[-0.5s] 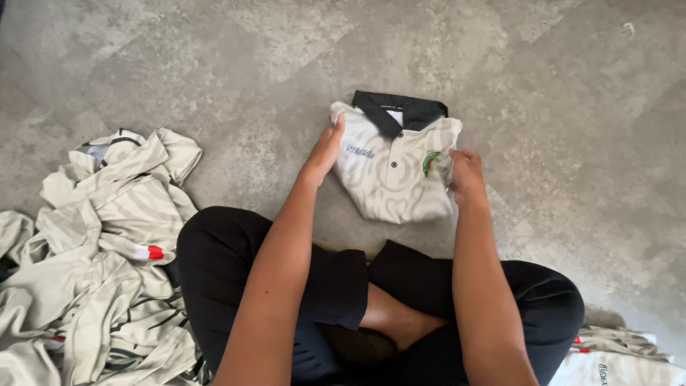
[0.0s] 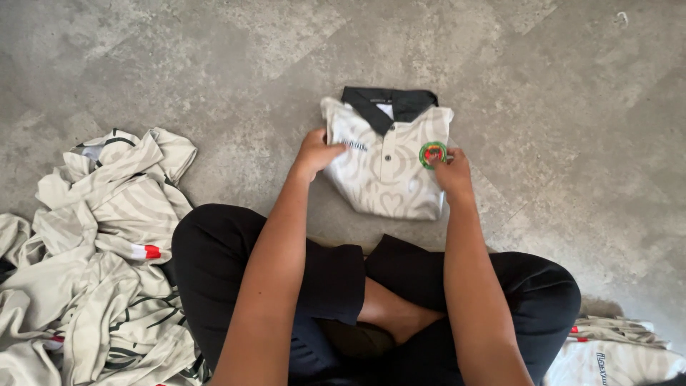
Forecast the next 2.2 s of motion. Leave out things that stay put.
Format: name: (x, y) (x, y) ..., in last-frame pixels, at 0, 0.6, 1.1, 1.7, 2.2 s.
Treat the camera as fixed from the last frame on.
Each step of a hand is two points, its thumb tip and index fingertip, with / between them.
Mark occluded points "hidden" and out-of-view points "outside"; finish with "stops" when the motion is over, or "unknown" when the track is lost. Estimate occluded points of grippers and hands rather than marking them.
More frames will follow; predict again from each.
folded cream polo shirt with dark collar: (387, 154) (385, 150) (386, 153) (382, 170) (383, 174)
left hand: (350, 149)/(342, 140) (342, 163)/(330, 153) (334, 191)/(316, 171) (339, 205)/(321, 189) (343, 212)/(326, 188)
right hand: (432, 158)/(443, 153) (422, 171)/(430, 170) (436, 191)/(455, 173) (434, 206)/(443, 194) (438, 208)/(446, 198)

